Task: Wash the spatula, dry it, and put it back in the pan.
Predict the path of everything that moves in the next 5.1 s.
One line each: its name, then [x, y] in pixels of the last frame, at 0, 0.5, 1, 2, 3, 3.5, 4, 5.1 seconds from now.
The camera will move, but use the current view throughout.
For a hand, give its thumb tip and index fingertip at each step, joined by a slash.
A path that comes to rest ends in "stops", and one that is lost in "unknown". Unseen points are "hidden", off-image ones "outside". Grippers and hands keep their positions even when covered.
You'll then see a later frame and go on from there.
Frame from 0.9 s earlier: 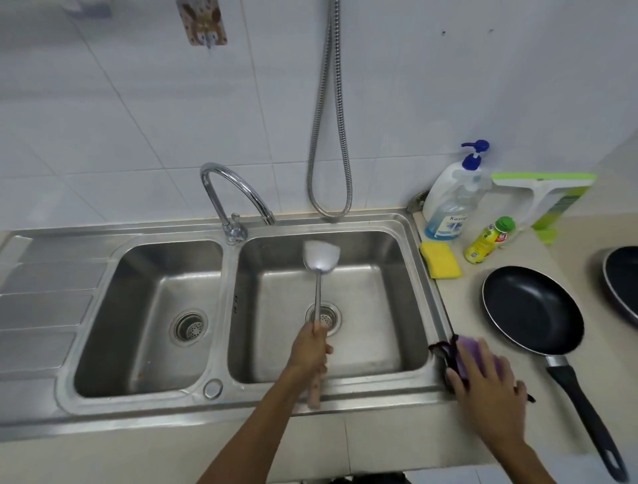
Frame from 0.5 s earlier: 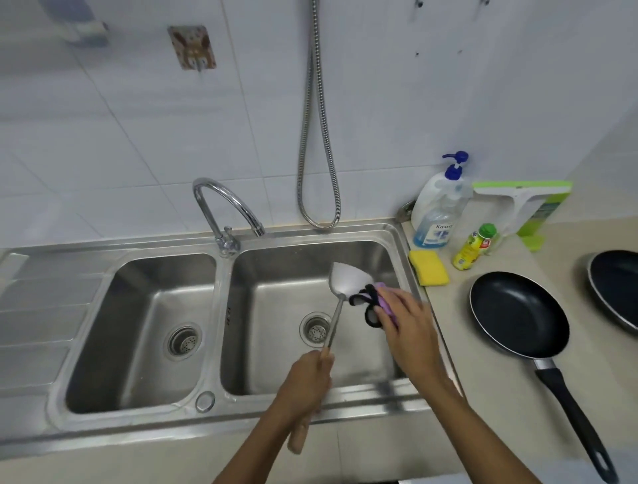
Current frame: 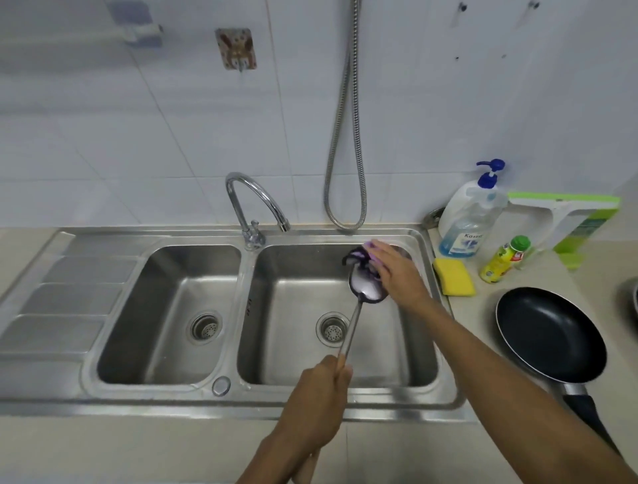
metal spatula with wooden handle: [350, 332] [353, 317] [334, 261] [359, 327] outside outside outside outside
purple cloth with black trim: [365, 259] [364, 240] [318, 288] [415, 328] outside hidden hidden hidden
left hand: [349, 360]/[345, 379] [348, 355]/[335, 354] [326, 324]/[323, 329] [354, 337]/[368, 340] outside outside outside outside
right hand: [376, 263]/[368, 247] [353, 245]/[349, 239] [319, 313]/[309, 296] [433, 321]/[433, 329] outside outside outside outside

